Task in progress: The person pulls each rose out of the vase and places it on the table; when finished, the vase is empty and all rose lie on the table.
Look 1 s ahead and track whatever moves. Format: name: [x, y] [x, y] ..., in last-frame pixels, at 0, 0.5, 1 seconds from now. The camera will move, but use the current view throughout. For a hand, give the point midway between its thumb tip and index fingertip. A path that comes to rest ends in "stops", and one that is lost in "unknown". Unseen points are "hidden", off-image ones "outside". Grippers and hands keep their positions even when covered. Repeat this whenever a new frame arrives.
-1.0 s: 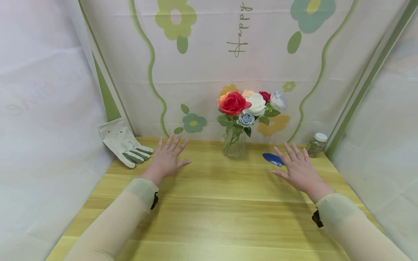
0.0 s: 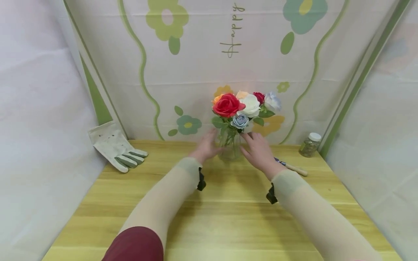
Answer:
left hand: [224, 136] [234, 133] [231, 131]
right hand: [240, 141] [233, 128] [229, 124]

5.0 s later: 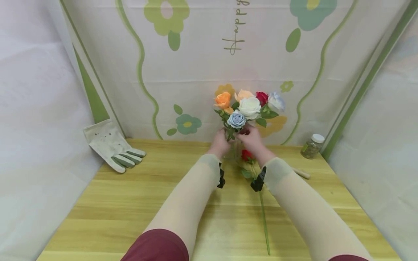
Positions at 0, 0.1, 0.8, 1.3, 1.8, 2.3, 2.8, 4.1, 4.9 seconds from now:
small blue rose: [236, 120] [237, 120] [234, 106] [240, 91] [284, 65] [302, 105] [282, 154] [267, 163] [267, 163]
right hand: [237, 131] [236, 130] [235, 115] [241, 104] [274, 87] [302, 125] [291, 169] [259, 145] [243, 121]

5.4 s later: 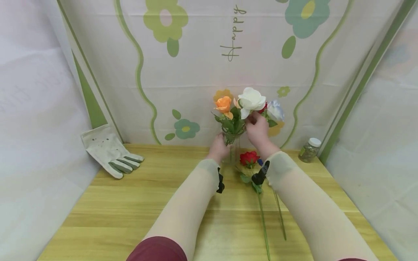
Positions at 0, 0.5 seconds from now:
white rose: [251, 101] [263, 80]
right hand: [245, 117] [251, 103]

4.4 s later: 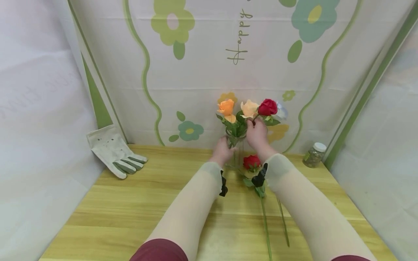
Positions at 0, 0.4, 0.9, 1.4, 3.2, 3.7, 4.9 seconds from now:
dark red rosebud: [268, 107] [276, 87] [325, 56] [332, 87] hidden [320, 181] [320, 181]
right hand: [249, 120] [256, 105] [291, 86] [323, 116] [299, 160] [239, 139] [235, 137]

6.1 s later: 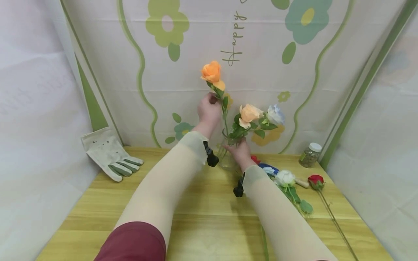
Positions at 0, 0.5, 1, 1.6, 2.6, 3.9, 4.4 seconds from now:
orange rose: [212, 73] [189, 68] [161, 144] [157, 168] stops
peach rose: [249, 114] [249, 114] [249, 114] [249, 114] [249, 114] [228, 103] [222, 104]
pale cream rose: hidden hidden hidden hidden hidden [244, 100] [245, 121]
left hand: [221, 97] [195, 100] [154, 168] [144, 193] [220, 133] [231, 119] [229, 122]

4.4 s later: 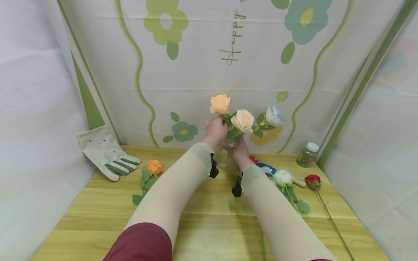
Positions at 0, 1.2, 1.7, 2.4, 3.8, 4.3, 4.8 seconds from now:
peach rose: [220, 104] [230, 101] [229, 99] [233, 95] [238, 94] [248, 129] [248, 129]
pale cream rose: [243, 120] [246, 100] [241, 96] [223, 91] [221, 87] [217, 108] [222, 107]
left hand: [228, 121] [230, 112] [231, 112] [234, 109] [229, 97] [224, 125] [226, 124]

